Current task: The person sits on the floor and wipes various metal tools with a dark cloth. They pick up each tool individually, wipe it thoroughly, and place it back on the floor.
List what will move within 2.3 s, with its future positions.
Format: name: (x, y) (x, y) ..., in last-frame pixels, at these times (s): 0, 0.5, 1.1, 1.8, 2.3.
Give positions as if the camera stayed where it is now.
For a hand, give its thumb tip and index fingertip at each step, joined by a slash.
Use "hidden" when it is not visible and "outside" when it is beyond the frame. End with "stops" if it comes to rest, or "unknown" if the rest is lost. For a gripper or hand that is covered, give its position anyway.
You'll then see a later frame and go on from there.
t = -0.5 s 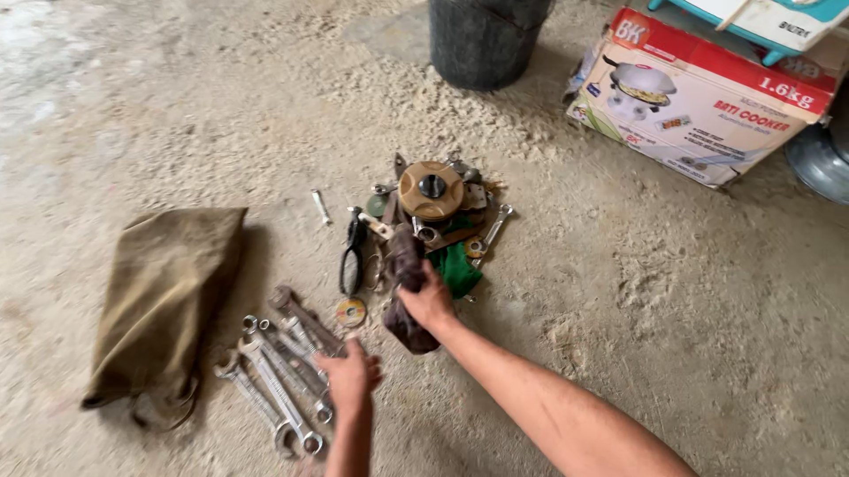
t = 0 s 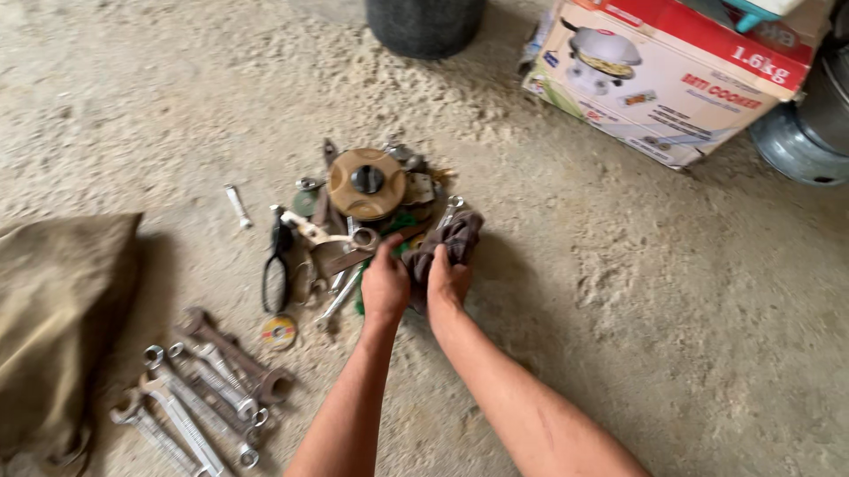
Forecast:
dark brown cloth: (444, 252) (430, 264) (435, 257) (386, 261) (336, 261)
green cloth: (363, 294) (363, 294) (360, 261) (362, 315) (363, 356)
slim silver wrench: (341, 295) (341, 295) (341, 295) (358, 244) (223, 316)
left hand: (397, 261)/(396, 242) (403, 269)/(395, 252) (384, 278)/(375, 258) (368, 278)/(350, 265) (260, 322)/(279, 323)
right hand: (438, 244)/(443, 263) (428, 247)/(418, 260) (447, 242)/(428, 245) (405, 235)/(379, 247) (342, 222)/(354, 217)

